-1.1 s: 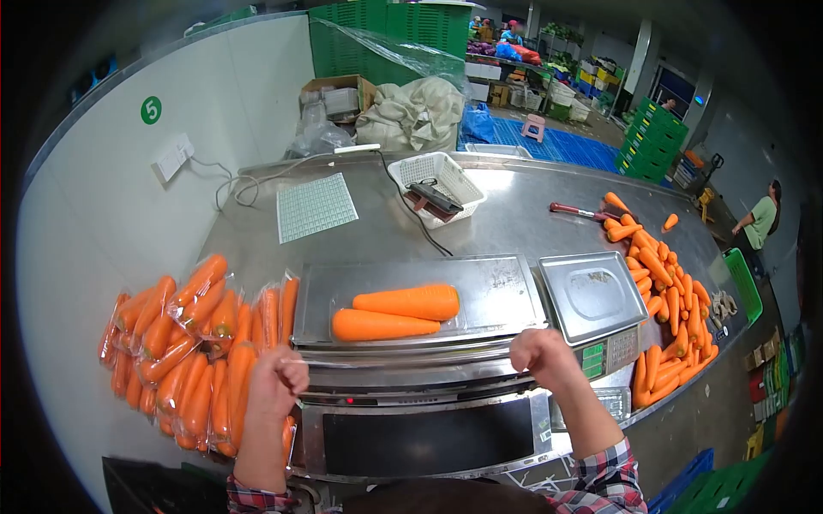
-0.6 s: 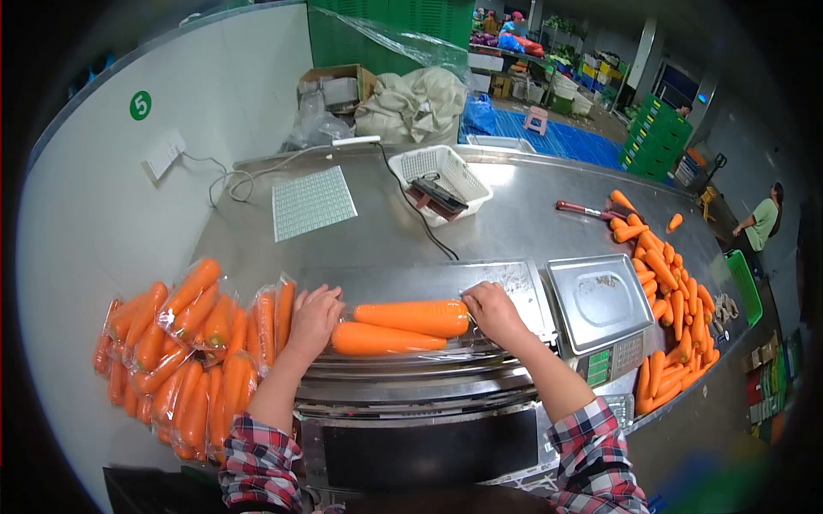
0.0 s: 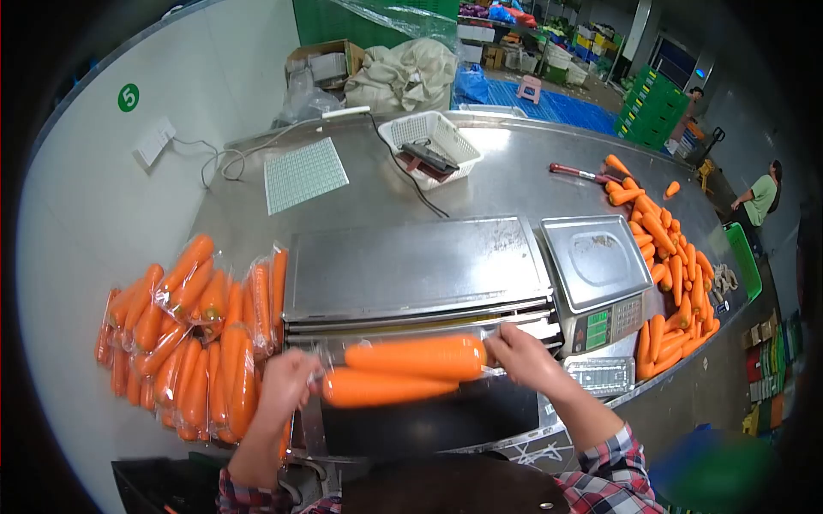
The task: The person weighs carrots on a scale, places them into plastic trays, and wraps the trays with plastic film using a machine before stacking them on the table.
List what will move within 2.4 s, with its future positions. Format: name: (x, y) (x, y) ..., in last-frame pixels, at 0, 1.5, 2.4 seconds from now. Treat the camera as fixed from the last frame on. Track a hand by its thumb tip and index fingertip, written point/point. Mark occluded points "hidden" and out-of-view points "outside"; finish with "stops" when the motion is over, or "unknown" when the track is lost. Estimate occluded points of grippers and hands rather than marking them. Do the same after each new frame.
pair of large carrots: (403, 369) (396, 455) hidden
clear plastic wrapping film: (403, 364) (390, 455) hidden
left hand: (316, 357)/(317, 373) (315, 453)/(351, 451) (208, 400)/(192, 405)
right hand: (487, 340)/(494, 350) (456, 415)/(430, 418) (609, 401)/(610, 390)

